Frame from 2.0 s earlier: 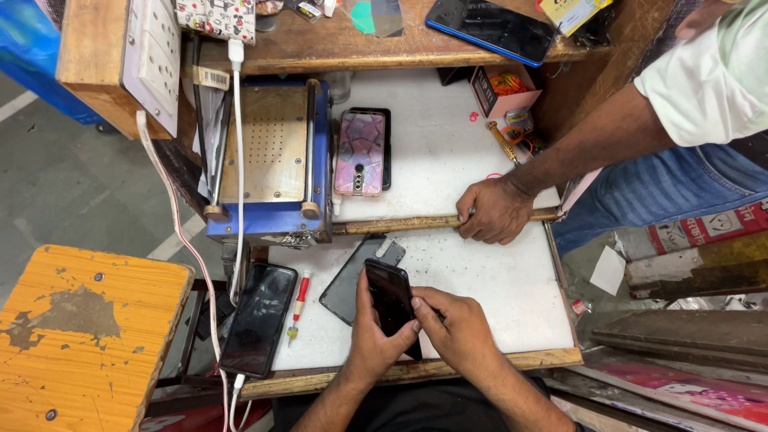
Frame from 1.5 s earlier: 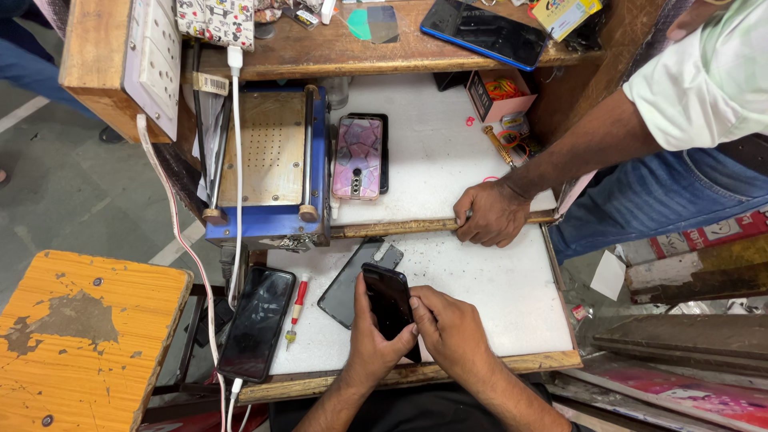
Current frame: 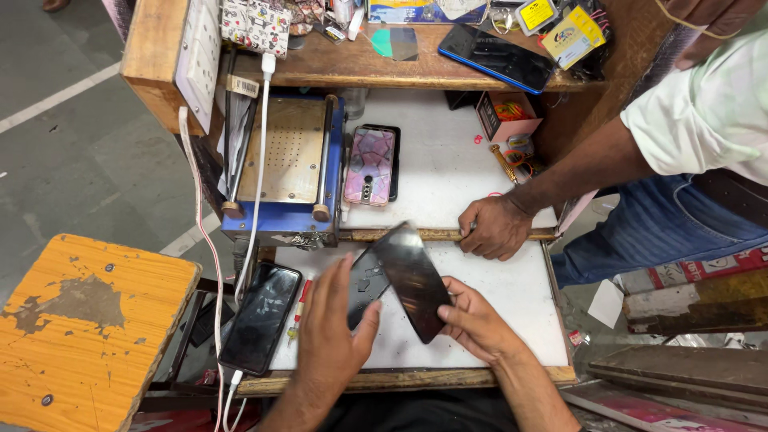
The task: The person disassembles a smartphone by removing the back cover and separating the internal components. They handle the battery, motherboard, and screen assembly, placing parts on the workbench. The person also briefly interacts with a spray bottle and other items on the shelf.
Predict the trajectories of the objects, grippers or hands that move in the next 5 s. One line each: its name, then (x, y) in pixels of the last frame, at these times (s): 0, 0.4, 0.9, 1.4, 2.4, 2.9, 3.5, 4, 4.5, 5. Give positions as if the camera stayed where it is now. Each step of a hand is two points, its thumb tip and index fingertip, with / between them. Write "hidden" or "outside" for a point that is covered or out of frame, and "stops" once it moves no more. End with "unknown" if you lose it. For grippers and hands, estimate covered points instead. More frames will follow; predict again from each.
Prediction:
black smartphone: (414, 281) (425, 274) (429, 273) (427, 275) (406, 293) (403, 301) (406, 304) (375, 359) (424, 301) (426, 309)
left hand: (377, 304)/(347, 255) (398, 315)/(403, 295) (398, 315)/(398, 299) (398, 309)/(397, 295) (374, 281)/(377, 256) (361, 296)/(381, 268) (364, 298)/(372, 287) (397, 308)/(397, 303) (392, 298)/(399, 273) (392, 318)/(407, 292)
right hand: (439, 309)/(427, 287) (428, 299)/(418, 270) (426, 298)/(419, 273) (425, 300)/(418, 271) (410, 322)/(406, 280) (408, 325)/(401, 295) (407, 326)/(401, 297) (407, 349)/(384, 332) (428, 304)/(423, 286) (434, 298)/(431, 292)

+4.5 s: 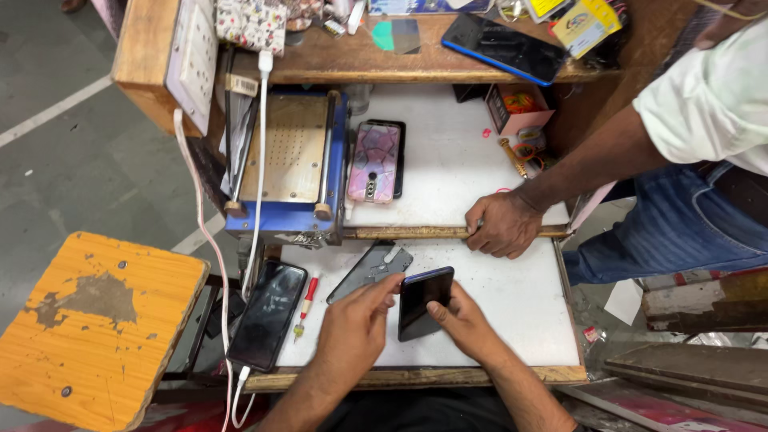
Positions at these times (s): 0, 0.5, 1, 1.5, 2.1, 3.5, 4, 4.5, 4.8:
black smartphone: (425, 301) (426, 309) (419, 311) (408, 305) (411, 316) (401, 317) (411, 313) stops
left hand: (391, 299)/(398, 273) (391, 319)/(405, 292) (380, 323)/(396, 294) (371, 319)/(373, 308) (371, 331)/(373, 321) (373, 320)/(393, 305) (375, 315)/(386, 297) (368, 323)/(388, 297) (368, 318)/(385, 297)
right hand: (430, 305)/(426, 286) (434, 299)/(432, 293) (420, 305)/(423, 295) (401, 304)/(408, 293) (415, 321)/(414, 306) (414, 327)/(414, 311) (428, 317)/(438, 302) stops

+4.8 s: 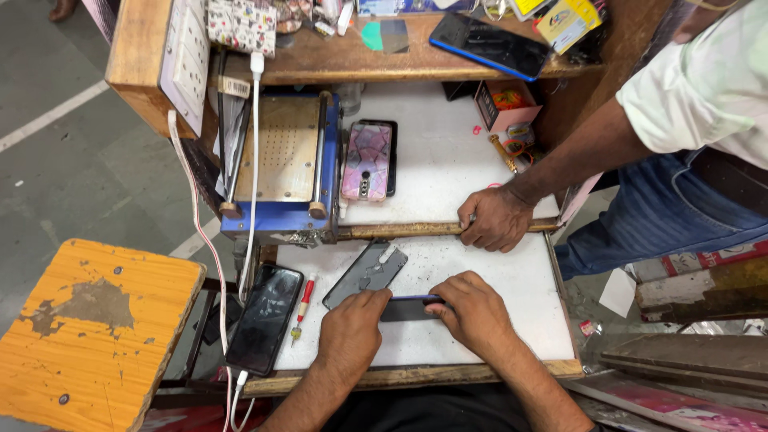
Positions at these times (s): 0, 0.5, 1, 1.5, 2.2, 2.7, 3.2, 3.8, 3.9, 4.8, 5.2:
black smartphone: (409, 307) (411, 303) (428, 308) (427, 299) (442, 296) (446, 304) (443, 297) (440, 299) (440, 299) (437, 288) (455, 314)
red precision screwdriver: (302, 307) (302, 307) (302, 307) (302, 307) (302, 307) (302, 307) (302, 307) (302, 307) (302, 307) (309, 283) (324, 303)
left hand: (368, 314)/(384, 292) (374, 312)/(382, 303) (400, 309)/(403, 303) (413, 327)/(413, 316) (426, 334)/(426, 299) (434, 337)/(433, 303) (432, 315)/(419, 270) (434, 313)/(424, 292) (432, 313)/(424, 291) (323, 306)/(305, 293) (340, 313)/(329, 296)
right hand: (427, 311)/(435, 296) (427, 310)/(435, 295) (434, 321)/(439, 301) (450, 292)/(441, 293) (426, 333)/(442, 292) (439, 330)/(451, 302) (483, 306)/(465, 288) (440, 300)/(453, 276) (444, 300)/(452, 274) (438, 269)/(449, 251) (429, 290)/(422, 281)

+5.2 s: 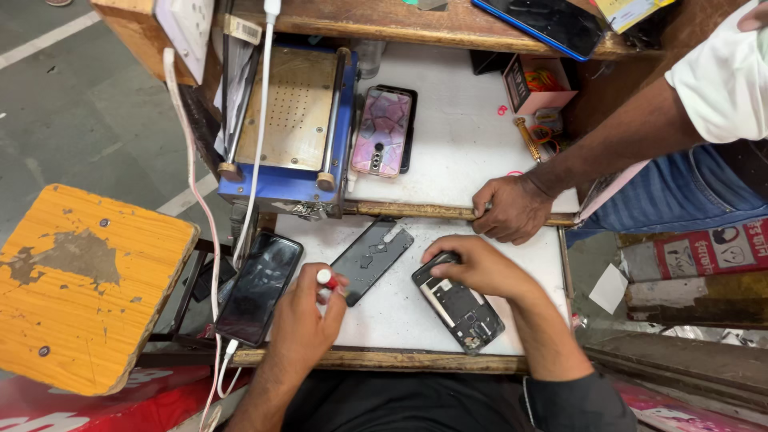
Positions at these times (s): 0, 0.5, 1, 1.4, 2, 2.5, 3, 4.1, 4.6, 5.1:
red precision screwdriver: (325, 281) (392, 276) hidden hidden hidden (407, 265) hidden (315, 285) stops
left hand: (340, 291)/(330, 272) (400, 282)/(391, 257) (417, 282)/(430, 263) (424, 275)/(429, 254) (421, 278)/(439, 253) (414, 275)/(411, 239) (323, 296)/(320, 256) (407, 320)/(409, 301) (397, 311)/(405, 293) (401, 318)/(402, 308)
right hand: (434, 276)/(427, 266) (424, 287)/(415, 262) (424, 281)/(418, 262) (426, 284)/(421, 261) (432, 279)/(423, 268) (428, 283)/(415, 264) (437, 265)/(433, 262) (472, 297)/(477, 284) (476, 289)/(483, 277) (471, 290)/(479, 280)

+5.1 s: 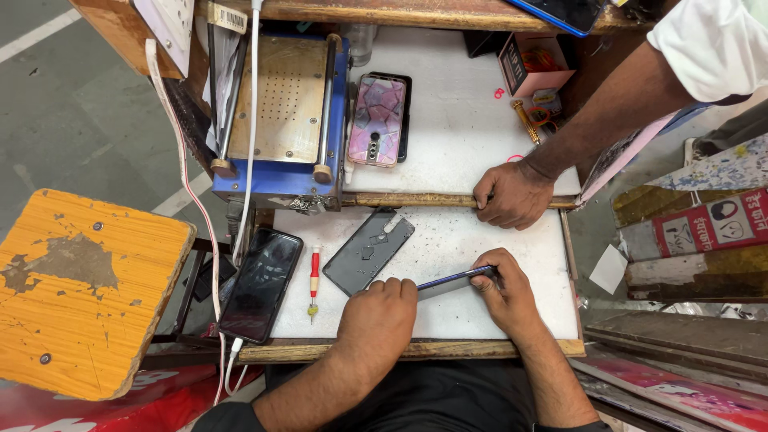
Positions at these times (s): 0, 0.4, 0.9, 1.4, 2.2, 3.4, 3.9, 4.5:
black smartphone: (446, 283) (452, 282) (423, 286) (430, 283) (437, 282) (429, 284) (426, 294) (431, 285)
phone inner frame with blue rim: hidden hidden hidden hidden (435, 280) (420, 280) (415, 279) (398, 274)
left hand: (400, 309)/(401, 299) (409, 301)/(409, 289) (459, 302)/(463, 281) (490, 284)/(496, 266) (404, 334)/(404, 305) (414, 338)/(413, 300) (394, 328)/(396, 293) (380, 315)/(377, 282)
right hand: (469, 278)/(477, 268) (469, 279)/(477, 269) (468, 287)/(489, 262) (469, 289)/(477, 263) (464, 265)/(470, 229) (434, 294)/(443, 233) stops

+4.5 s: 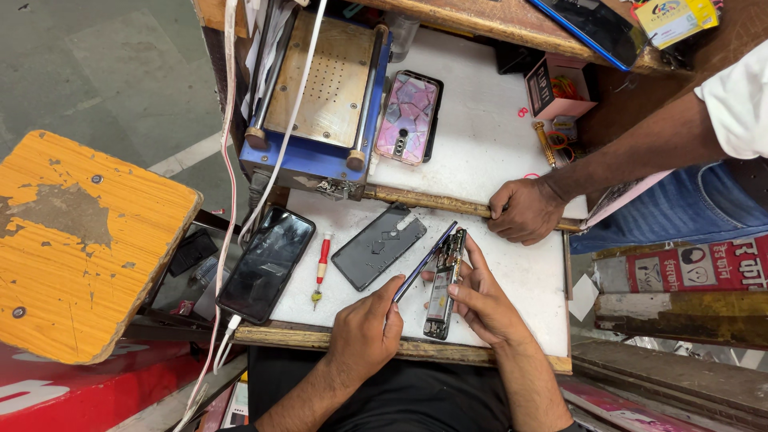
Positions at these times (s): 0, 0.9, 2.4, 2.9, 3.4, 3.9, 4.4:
black smartphone: (445, 284) (460, 289) (487, 280) (489, 280) (480, 280) (472, 276) (472, 276)
phone inner frame with blue rim: (421, 269) (383, 251) (381, 244) (381, 244) (395, 238) (387, 241) (387, 241)
left hand: (393, 308)/(397, 275) (362, 284)/(356, 253) (406, 267)/(399, 260) (430, 265)/(433, 257) (399, 266)/(394, 246) (409, 280)/(411, 256) (436, 300)/(433, 265)
right hand: (450, 288)/(460, 233) (475, 290)/(463, 238) (524, 260)/(489, 237) (527, 262)/(492, 238) (518, 261)/(482, 241) (507, 260)/(496, 230) (507, 264)/(498, 232)

